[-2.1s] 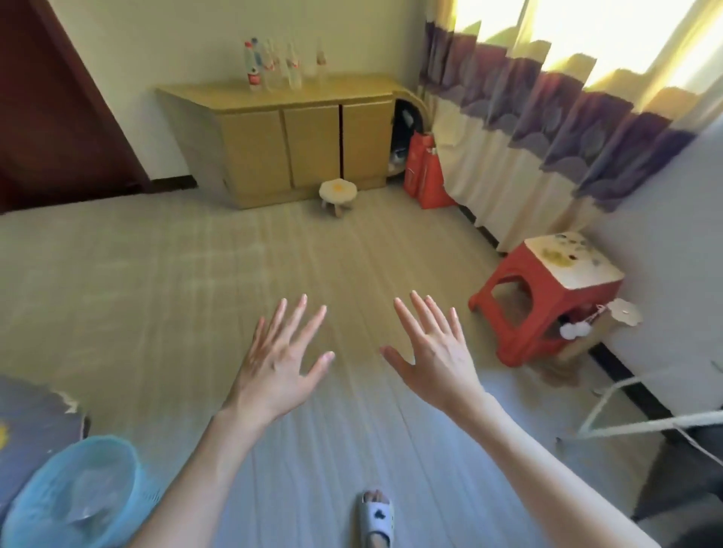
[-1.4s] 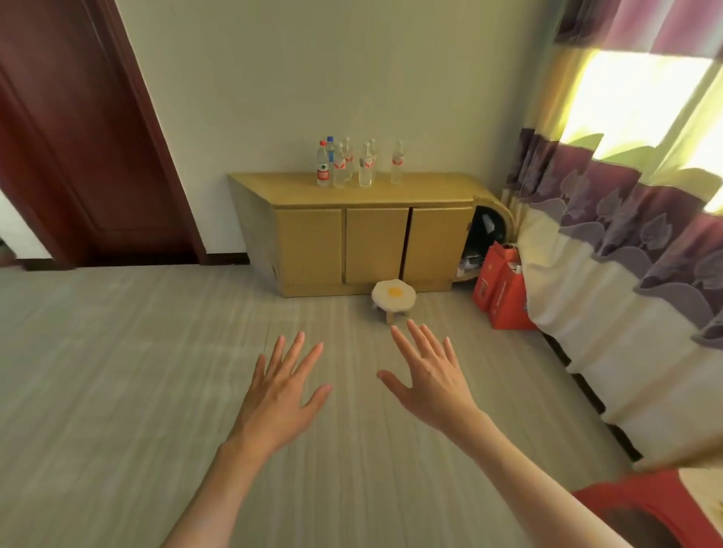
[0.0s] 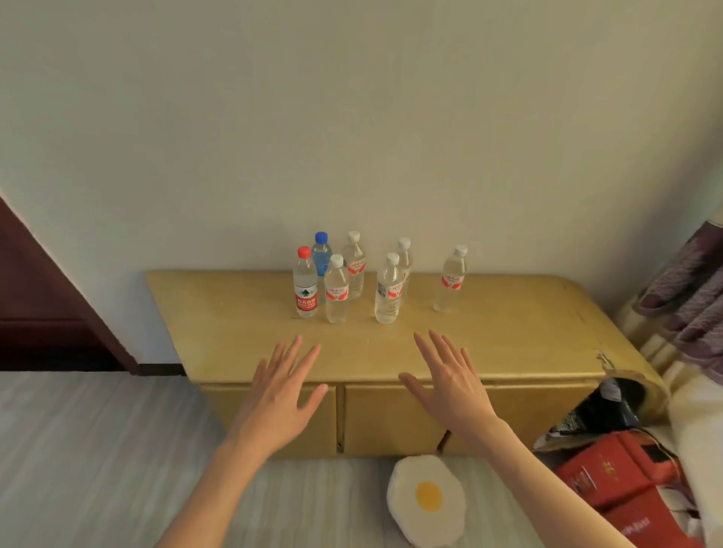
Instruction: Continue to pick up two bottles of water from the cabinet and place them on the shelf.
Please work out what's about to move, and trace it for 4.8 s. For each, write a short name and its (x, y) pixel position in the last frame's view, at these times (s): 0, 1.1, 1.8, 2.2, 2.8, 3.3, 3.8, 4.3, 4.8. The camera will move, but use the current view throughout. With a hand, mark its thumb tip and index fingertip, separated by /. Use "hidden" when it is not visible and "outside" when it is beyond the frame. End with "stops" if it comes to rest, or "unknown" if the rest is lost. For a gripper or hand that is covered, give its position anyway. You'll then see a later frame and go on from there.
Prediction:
white-capped water bottle with red label: (337, 292) (341, 291) (381, 317) outside hidden hidden hidden hidden hidden
white-capped water bottle with red label: (389, 290) (389, 292) (424, 376) outside hidden hidden hidden hidden hidden
left hand: (331, 381)/(316, 335) (339, 269)/(346, 261) (382, 299)/(394, 297) outside unknown
right hand: (401, 371)/(417, 327) (394, 268)/(390, 257) (439, 343)/(460, 337) outside unknown

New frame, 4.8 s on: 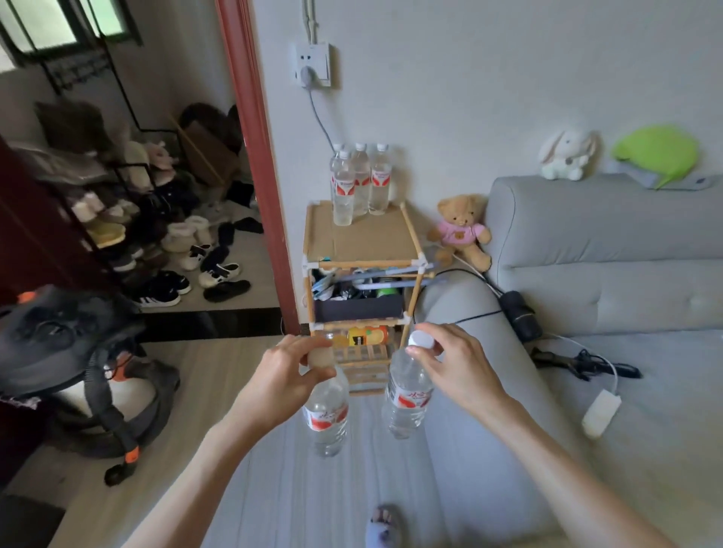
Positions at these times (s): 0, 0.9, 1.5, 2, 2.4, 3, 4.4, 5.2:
white-capped water bottle with red label: (325, 407) (365, 191) (368, 187) (368, 184) (369, 183) (368, 185) (365, 179) (362, 185)
white-capped water bottle with red label: (409, 388) (392, 174) (390, 169) (391, 168) (391, 167) (392, 168) (388, 165) (387, 182)
left hand: (333, 364)/(335, 336) (371, 164)/(372, 153) (372, 160)/(374, 152) (373, 155)/(376, 149) (375, 158)/(376, 150) (367, 160)/(377, 152) (367, 158)/(368, 148) (346, 191)/(334, 167)
right hand: (409, 345)/(415, 325) (397, 164)/(399, 156) (390, 160)/(393, 154) (390, 160)/(393, 154) (389, 161)/(391, 154) (393, 162)/(387, 153) (384, 158)/(383, 153) (381, 198)/(385, 195)

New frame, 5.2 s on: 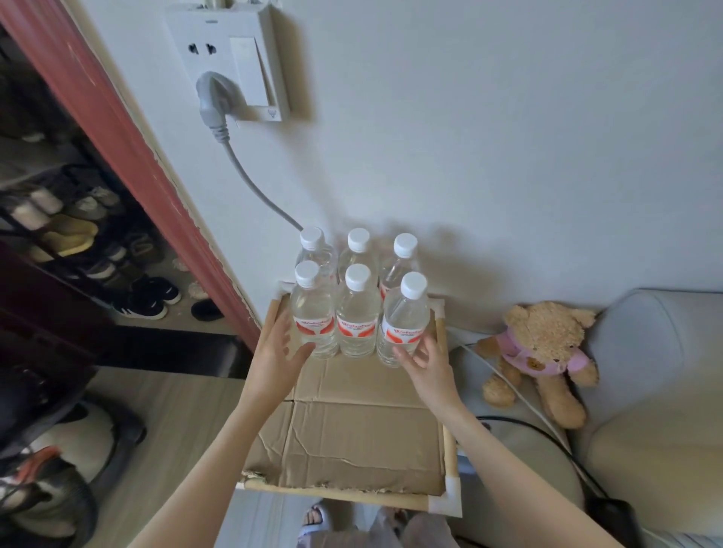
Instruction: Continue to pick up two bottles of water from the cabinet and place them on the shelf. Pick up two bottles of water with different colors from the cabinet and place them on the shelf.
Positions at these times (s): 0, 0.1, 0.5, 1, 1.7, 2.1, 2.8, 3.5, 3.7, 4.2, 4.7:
left hand: (316, 339)/(295, 290) (320, 341)/(304, 292) (308, 344)/(306, 306) (306, 345)/(303, 304) (310, 359)/(298, 323) (310, 368)/(306, 325) (346, 375)/(358, 351) (337, 394)/(328, 365) (299, 441)/(286, 396) outside unknown
right hand: (389, 348)/(401, 330) (388, 345)/(402, 330) (387, 346)/(401, 327) (386, 346)/(399, 324) (382, 354)/(398, 337) (384, 351)/(397, 338) (384, 350)/(403, 335) (375, 389)/(395, 361) (352, 434)/(358, 386) outside unknown

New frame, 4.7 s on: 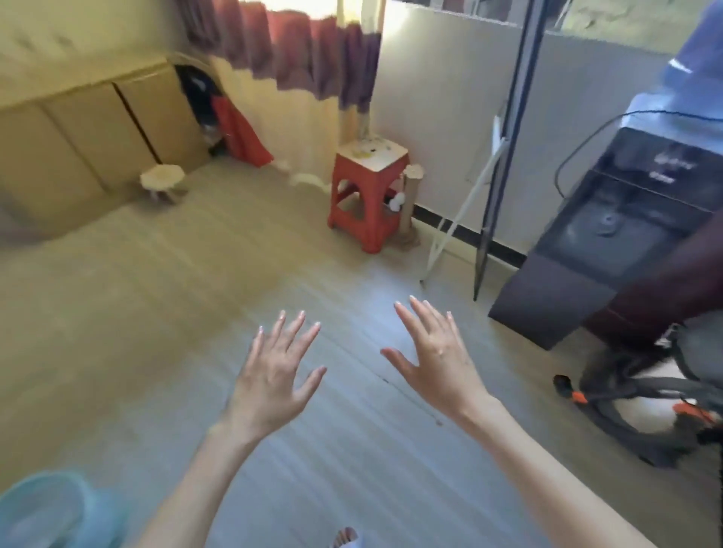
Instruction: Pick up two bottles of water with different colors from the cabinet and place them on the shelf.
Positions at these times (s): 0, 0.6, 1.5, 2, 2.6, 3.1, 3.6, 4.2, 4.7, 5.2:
red-capped water bottle: hidden outside outside outside outside outside outside outside (31, 42) (71, 75)
blue-capped water bottle: hidden outside outside outside outside outside outside outside (43, 46) (55, 85)
left hand: (322, 366)/(316, 326) (75, 174)/(56, 150) outside outside outside outside outside outside (7, 17)/(9, 10) (44, 41)/(45, 32)
right hand: (385, 347)/(399, 302) (123, 154)/(125, 122) (14, 53)/(14, 34) outside outside outside outside outside (20, 21)/(29, 15) (31, 50)/(37, 43)

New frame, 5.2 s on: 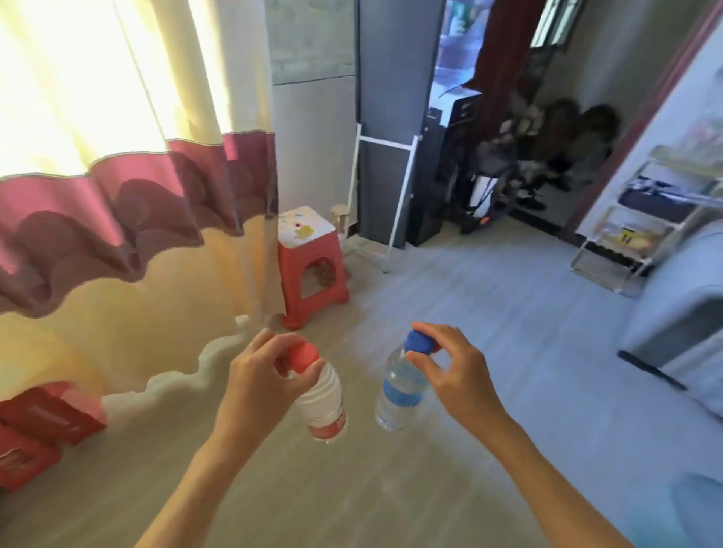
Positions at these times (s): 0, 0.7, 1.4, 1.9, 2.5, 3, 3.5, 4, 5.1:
red-capped water bottle: (320, 395) (541, 239) (640, 168) (661, 137) (695, 119) (700, 116) (702, 122) (705, 121) (710, 118)
blue-capped water bottle: (403, 383) (606, 253) (684, 181) (694, 144) outside (721, 119) (720, 120) outside outside
left hand: (318, 371)/(309, 351) (562, 214)/(557, 206) (659, 148)/(655, 143) (678, 122)/(676, 118) (708, 106)/(706, 103) (714, 106)/(711, 104) (716, 113)/(709, 112) (712, 115)/(718, 111) (712, 117)/(717, 112)
right hand: (406, 356)/(407, 328) (629, 233)/(637, 220) (697, 166)/(704, 158) (710, 134)/(716, 129) outside outside outside outside outside

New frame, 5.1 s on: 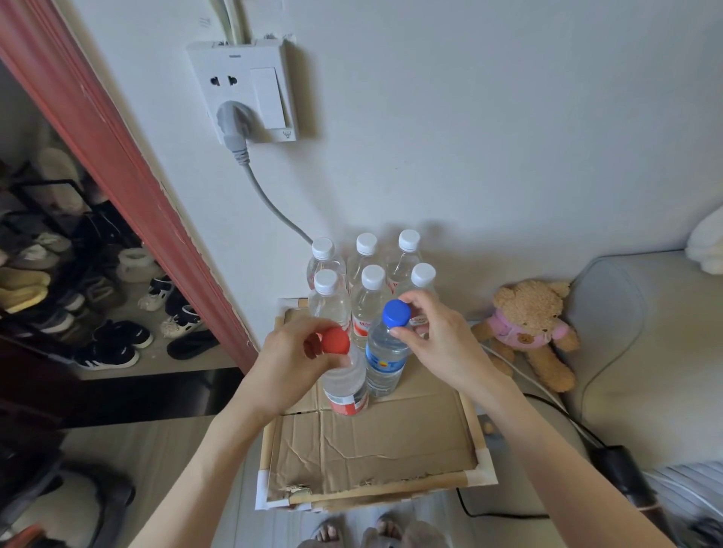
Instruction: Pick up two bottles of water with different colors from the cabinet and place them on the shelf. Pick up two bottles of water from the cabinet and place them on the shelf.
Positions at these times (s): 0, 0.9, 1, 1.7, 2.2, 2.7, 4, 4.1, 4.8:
red-capped water bottle: (343, 376) (332, 360) (333, 360) (336, 355) (335, 355) (334, 354) (335, 366) (335, 366) hidden
left hand: (348, 357)/(346, 330) (334, 343)/(332, 306) (330, 360)/(321, 326) (337, 383)/(324, 359) (330, 384)/(326, 359) (329, 386)/(325, 356) outside outside unknown
right hand: (390, 329)/(395, 306) (400, 343)/(406, 315) (393, 362)/(405, 326) (378, 377)/(390, 339) (374, 378)/(387, 348) (375, 376)/(388, 350) outside outside unknown

